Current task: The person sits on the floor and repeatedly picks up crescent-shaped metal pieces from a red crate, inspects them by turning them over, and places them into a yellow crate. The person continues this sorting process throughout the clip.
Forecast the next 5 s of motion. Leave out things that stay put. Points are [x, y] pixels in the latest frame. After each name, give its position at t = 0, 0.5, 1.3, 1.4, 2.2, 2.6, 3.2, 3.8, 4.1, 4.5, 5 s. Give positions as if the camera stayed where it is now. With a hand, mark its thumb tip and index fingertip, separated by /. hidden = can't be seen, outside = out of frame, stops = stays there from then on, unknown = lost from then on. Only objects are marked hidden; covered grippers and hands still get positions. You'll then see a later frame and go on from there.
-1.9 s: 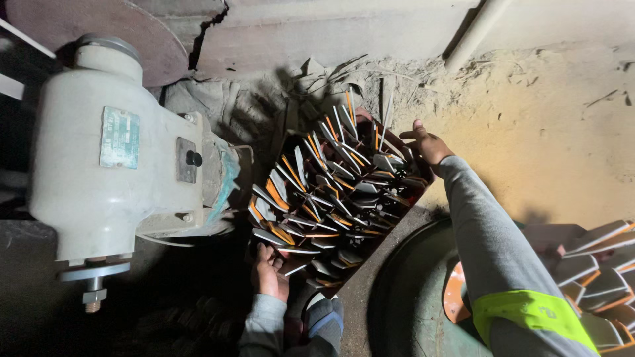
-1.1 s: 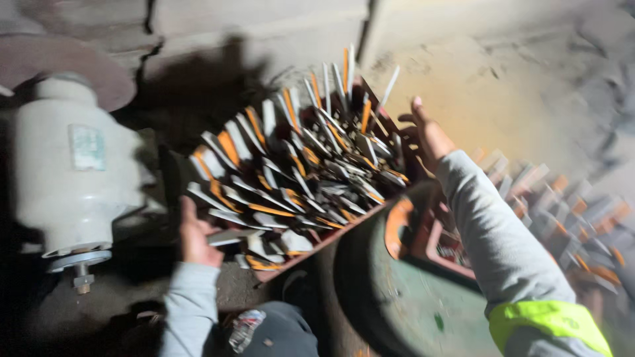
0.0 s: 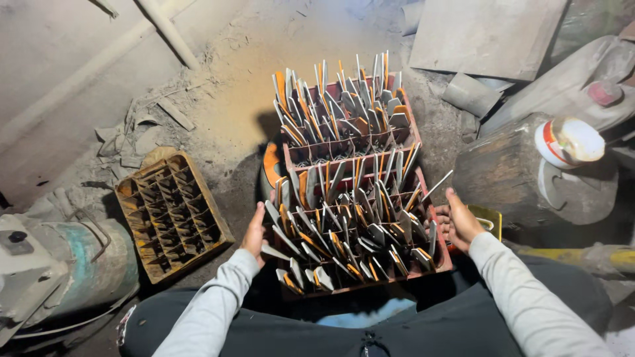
red crate of crescent pieces: [355, 230] [361, 219] [360, 208] stops
stack of grey and orange crescent pieces: hidden hidden hidden hidden hidden hidden [289, 172] [287, 174] [286, 164] [281, 166] [306, 199]
left hand: [259, 203]/[264, 213] [273, 193]/[273, 201] [263, 179]/[269, 191] [262, 180]/[264, 188] [198, 298]/[159, 302] [240, 249]/[235, 241] [291, 181]/[294, 160] [289, 180]/[292, 161] [287, 165]/[292, 153] [273, 151]/[279, 147] [286, 165]/[302, 164]
right hand: [450, 190]/[428, 212] [450, 187]/[430, 206] [441, 178]/[425, 196] [440, 178]/[425, 196] [519, 294]/[554, 278] [434, 283]/[438, 280] [401, 283]/[394, 278] [397, 276]/[391, 270] [396, 278]/[390, 271] [393, 280]/[385, 269] [335, 242]/[344, 213]

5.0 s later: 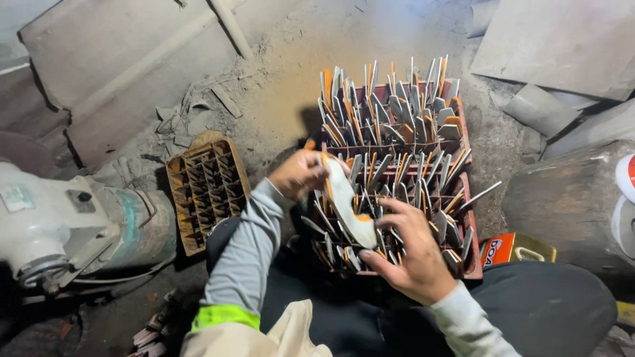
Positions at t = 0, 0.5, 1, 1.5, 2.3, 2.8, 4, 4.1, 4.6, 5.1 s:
stack of grey and orange crescent pieces: [343, 203] [358, 240] [355, 267] [337, 297] [350, 281] [333, 285] [335, 280] [334, 281] [330, 290] [318, 293]
left hand: [327, 168]/[342, 167] [282, 213]/[321, 185] [257, 316]/[206, 300] [306, 275]/[325, 250] [290, 261]/[297, 256] [291, 254]/[311, 257] [291, 263]/[312, 254] [291, 258]/[313, 256] [298, 258]/[309, 247] [278, 254]/[307, 255]
right hand: [369, 251]/[381, 223] [367, 276]/[376, 262] [373, 290]/[367, 250] [349, 345]/[353, 294] [384, 312]/[380, 283] [359, 300]/[363, 277] [337, 315]/[356, 268] [334, 318]/[345, 270] [349, 302]/[336, 276] [335, 319]/[325, 290]

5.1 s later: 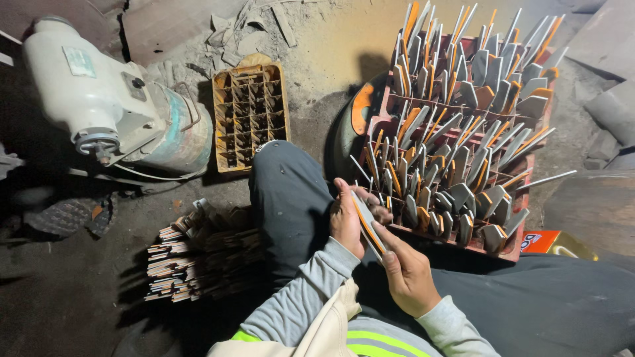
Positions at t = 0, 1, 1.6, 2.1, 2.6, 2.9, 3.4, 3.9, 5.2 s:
stack of grey and orange crescent pieces: [369, 225] [363, 232] [360, 234] [377, 227] [399, 224] [402, 230] [390, 222] [389, 229] [403, 244]
left hand: [337, 179]/[362, 191] [339, 172]/[369, 179] [339, 169]/[365, 179] [339, 158]/[377, 168] [341, 160]/[373, 169] [343, 168]/[381, 183] [338, 162]/[365, 181] [344, 168]/[369, 188] [355, 179]/[402, 192]
right hand: [385, 250]/[379, 224] [366, 282]/[367, 230] [363, 290]/[361, 232] [387, 282]/[379, 222] [456, 228]/[402, 213] [451, 228]/[404, 225] [384, 280]/[408, 216] [379, 282]/[409, 227] [440, 255]/[396, 239]

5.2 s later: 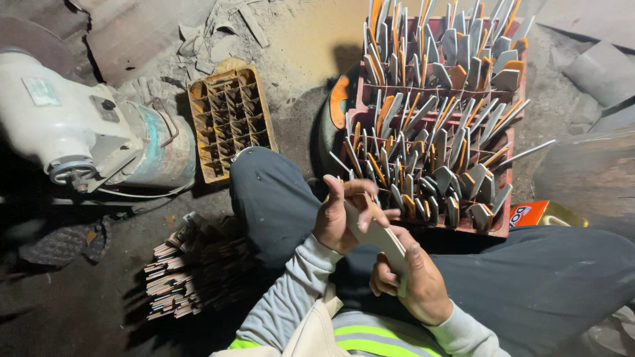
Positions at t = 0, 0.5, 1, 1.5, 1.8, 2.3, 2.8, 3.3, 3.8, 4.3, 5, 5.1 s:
stack of grey and orange crescent pieces: [379, 236] [374, 240] [363, 234] [361, 229] [368, 224] [366, 232] [371, 226] [373, 238] [350, 245] [288, 234] [227, 167] [227, 168]
left hand: [323, 176]/[373, 184] [356, 182]/[379, 183] [344, 173]/[377, 182] [352, 174]/[383, 185] [332, 174]/[372, 170] [352, 187]/[374, 194] [346, 184]/[364, 180] [328, 196]/[335, 165] [337, 255]/[340, 238] [282, 239]/[286, 226] [232, 164]/[235, 164] [233, 164]/[237, 165]
right hand: [416, 243]/[374, 232] [360, 272]/[386, 232] [373, 267]/[391, 230] [376, 258]/[383, 238] [385, 250]/[395, 230] [379, 260]/[388, 237] [379, 246]/[383, 223] [384, 251]/[382, 233] [378, 247]/[376, 225] [328, 222]/[320, 192] [408, 233]/[405, 227] [403, 231]/[400, 225]

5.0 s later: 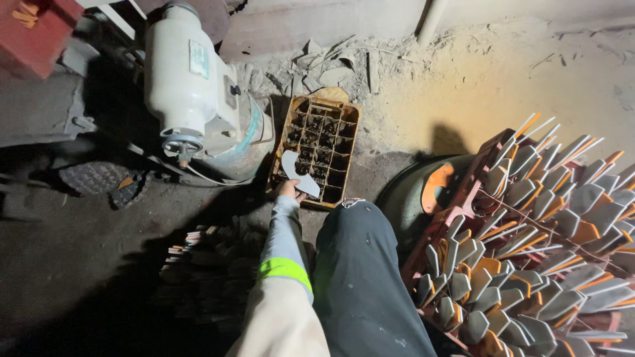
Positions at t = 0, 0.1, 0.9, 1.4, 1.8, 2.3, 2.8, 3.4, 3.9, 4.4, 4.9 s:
left hand: [300, 175]/[301, 175] [301, 176]/[302, 177] outside outside outside outside [177, 297]/[164, 296] [452, 227]/[448, 201] [385, 279]/[356, 225] [500, 236]/[509, 207] [509, 242]/[520, 223]
right hand: [439, 343]/[435, 333] [435, 338]/[431, 328] [410, 290]/[404, 279] [432, 309]/[426, 296] outside/[421, 341] outside/[409, 352] outside outside outside outside outside

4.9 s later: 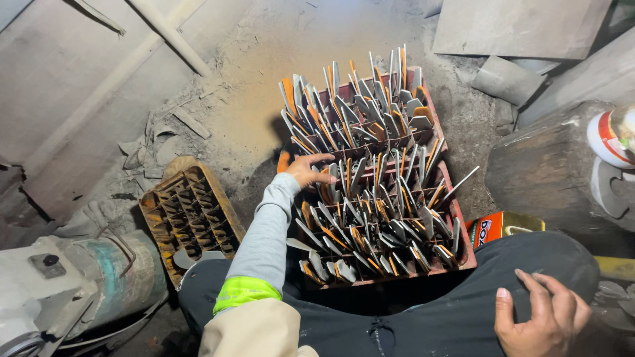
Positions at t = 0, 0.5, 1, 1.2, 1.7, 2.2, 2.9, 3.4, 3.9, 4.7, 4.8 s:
bunch of grey and orange crescent pieces: [325, 184] [328, 185] [318, 180] [310, 173] [304, 168] [307, 162] [305, 162] [307, 160] [304, 160] [259, 126] [268, 140]
left hand: [334, 182]/[336, 159] [336, 188]/[337, 171] [329, 189]/[338, 170] [324, 186]/[337, 160] [329, 187]/[340, 168] [337, 190]/[342, 169] [329, 184]/[341, 167] [331, 184]/[342, 167] [331, 184]/[340, 170] [280, 125]/[296, 124] [289, 134]/[307, 134]
right hand: [504, 294]/[520, 281] [504, 291]/[519, 280] [508, 292]/[521, 279] [514, 290]/[526, 277] [525, 287]/[538, 276] [519, 282]/[533, 269] [386, 89]/[394, 87] [381, 87]/[390, 87] [405, 108]/[411, 109] [388, 174]/[394, 143] [355, 204]/[359, 160]

